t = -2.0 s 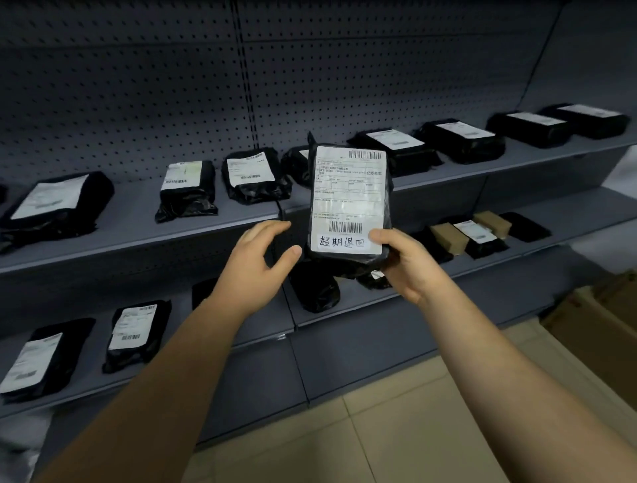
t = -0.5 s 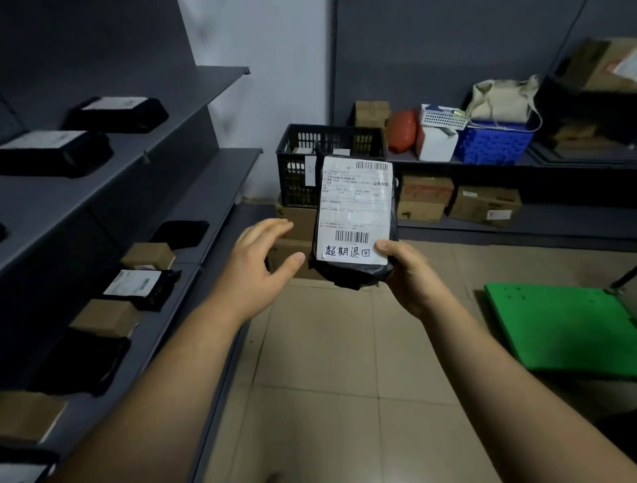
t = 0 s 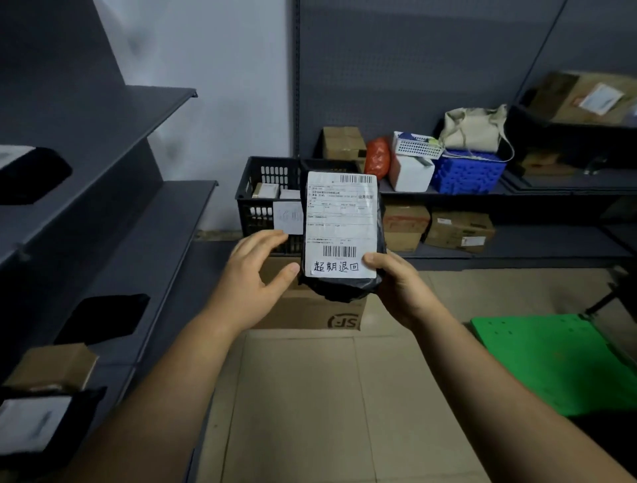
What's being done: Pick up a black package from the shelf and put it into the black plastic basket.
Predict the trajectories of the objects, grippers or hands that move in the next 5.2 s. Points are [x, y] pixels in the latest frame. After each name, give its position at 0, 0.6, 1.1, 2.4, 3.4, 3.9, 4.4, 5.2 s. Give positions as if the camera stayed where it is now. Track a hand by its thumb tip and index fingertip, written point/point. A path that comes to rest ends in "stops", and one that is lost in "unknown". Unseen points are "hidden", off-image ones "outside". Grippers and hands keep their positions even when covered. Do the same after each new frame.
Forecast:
black package with white label: [341, 231] [346, 171] [333, 152] [330, 176] [338, 182] [337, 190] [336, 193] [332, 171]
left hand: [296, 262]/[288, 234] [320, 179]/[316, 167] [313, 160]/[310, 151] [319, 172]/[313, 168] [331, 189]/[328, 185] [330, 200]/[329, 196] [330, 200]/[331, 199] [313, 166]/[310, 163]
right hand: [361, 261]/[350, 251] [358, 186]/[350, 188] [342, 159]/[336, 165] [341, 181]/[338, 182] [345, 186]/[346, 194] [344, 196]/[351, 190] [345, 203]/[343, 198] [332, 169]/[334, 165]

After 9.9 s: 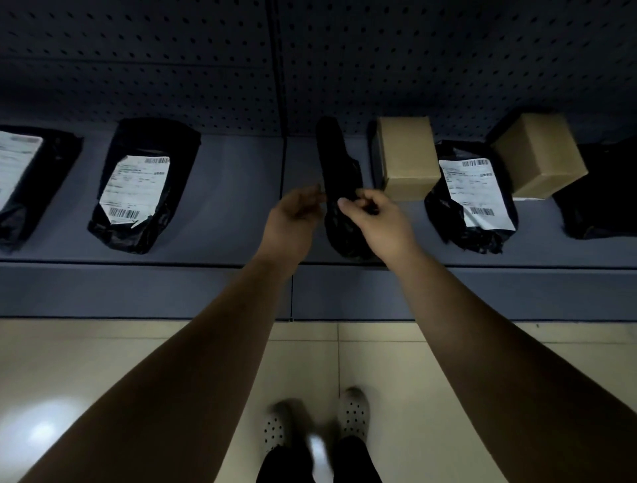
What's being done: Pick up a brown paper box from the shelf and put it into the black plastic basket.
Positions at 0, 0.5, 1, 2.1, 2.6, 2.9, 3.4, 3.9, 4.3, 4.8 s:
black package with white label: [340, 189] [337, 191] [330, 204] [300, 185] stops
small brown paper box: [406, 156] [406, 156] [406, 156] [406, 156] [401, 156] [403, 165] [388, 175] [391, 176] [398, 183] [395, 185]
left hand: [315, 214]/[321, 192] [320, 229]/[318, 210] [301, 229]/[289, 199] [272, 206]/[265, 180] [361, 194]/[357, 170] [387, 195]/[378, 171] [389, 198]/[388, 184] [384, 201]/[387, 179] [386, 203]/[382, 185] [377, 204]/[377, 181]
right hand: [340, 197]/[349, 193] [380, 182]/[373, 185] [356, 213]/[362, 201] [323, 208]/[332, 171] [412, 193]/[414, 164] [417, 204]/[408, 180] [423, 213]/[410, 202] [422, 199]/[418, 187] [430, 195]/[420, 193] [417, 206]/[421, 195]

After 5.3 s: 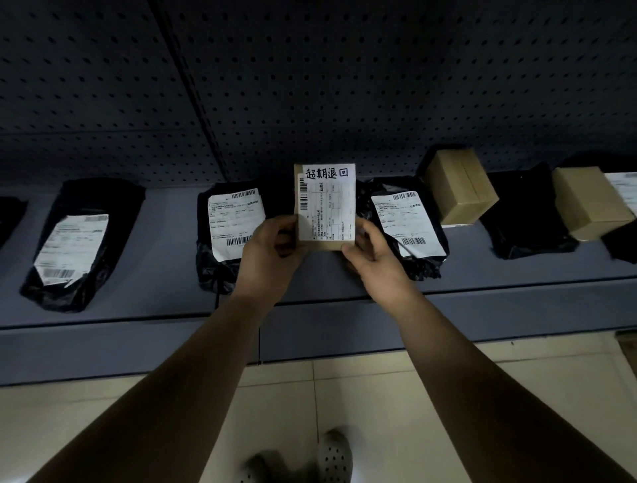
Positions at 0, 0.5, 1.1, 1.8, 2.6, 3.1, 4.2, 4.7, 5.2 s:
small brown paper box: [325, 206] [328, 236] hidden hidden hidden hidden hidden outside outside
left hand: [304, 248]/[298, 220] [286, 297]/[283, 251] unknown
right hand: [344, 248]/[348, 221] [341, 306]/[343, 260] unknown

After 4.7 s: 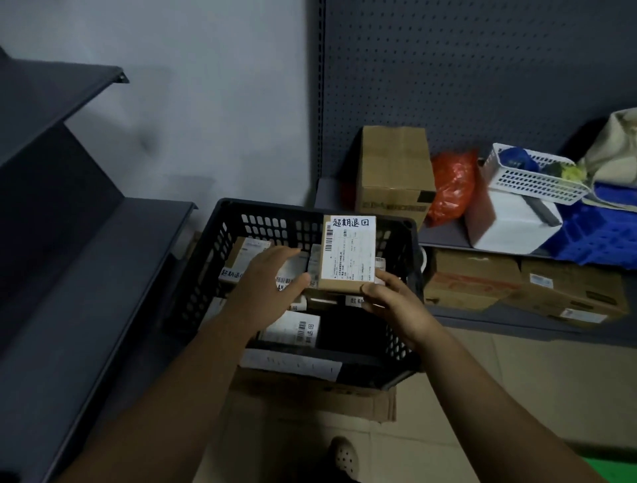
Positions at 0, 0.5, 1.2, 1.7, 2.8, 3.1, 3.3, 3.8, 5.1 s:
small brown paper box: [347, 253] [314, 247] [246, 243] [238, 240] [244, 250] [244, 250] [244, 250] hidden hidden
left hand: [306, 273]/[300, 246] [287, 267]/[280, 248] [230, 257]/[229, 242] [221, 252]/[221, 238] [165, 311]/[158, 278] outside unknown
right hand: [363, 288]/[368, 274] [325, 274]/[328, 266] [251, 260]/[250, 266] [244, 257]/[261, 237] [224, 291]/[226, 254] outside unknown

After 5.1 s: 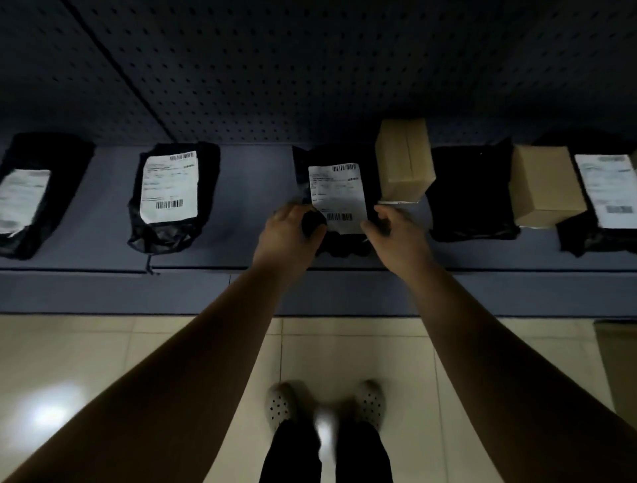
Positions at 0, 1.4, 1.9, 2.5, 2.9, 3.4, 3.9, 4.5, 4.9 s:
black package with white label: [336, 199] [325, 202] [319, 198] [300, 191] stops
small brown paper box: [404, 160] [404, 160] [404, 160] [404, 160] [401, 159] [398, 178] [390, 190] [393, 187] [396, 194]
left hand: [320, 224]/[306, 203] [298, 226]/[296, 217] [292, 217]/[289, 202] [280, 213]/[266, 188] [311, 204]/[302, 184] [361, 212]/[353, 191] [380, 229]/[375, 213] [383, 214]/[382, 193] [389, 219]/[384, 190]
right hand: [363, 220]/[374, 206] [354, 235]/[360, 231] [353, 219]/[355, 214] [332, 204]/[340, 186] [390, 181]/[404, 161] [391, 203]/[410, 183] [424, 209]/[428, 188] [432, 197]/[425, 207] [422, 213]/[421, 205]

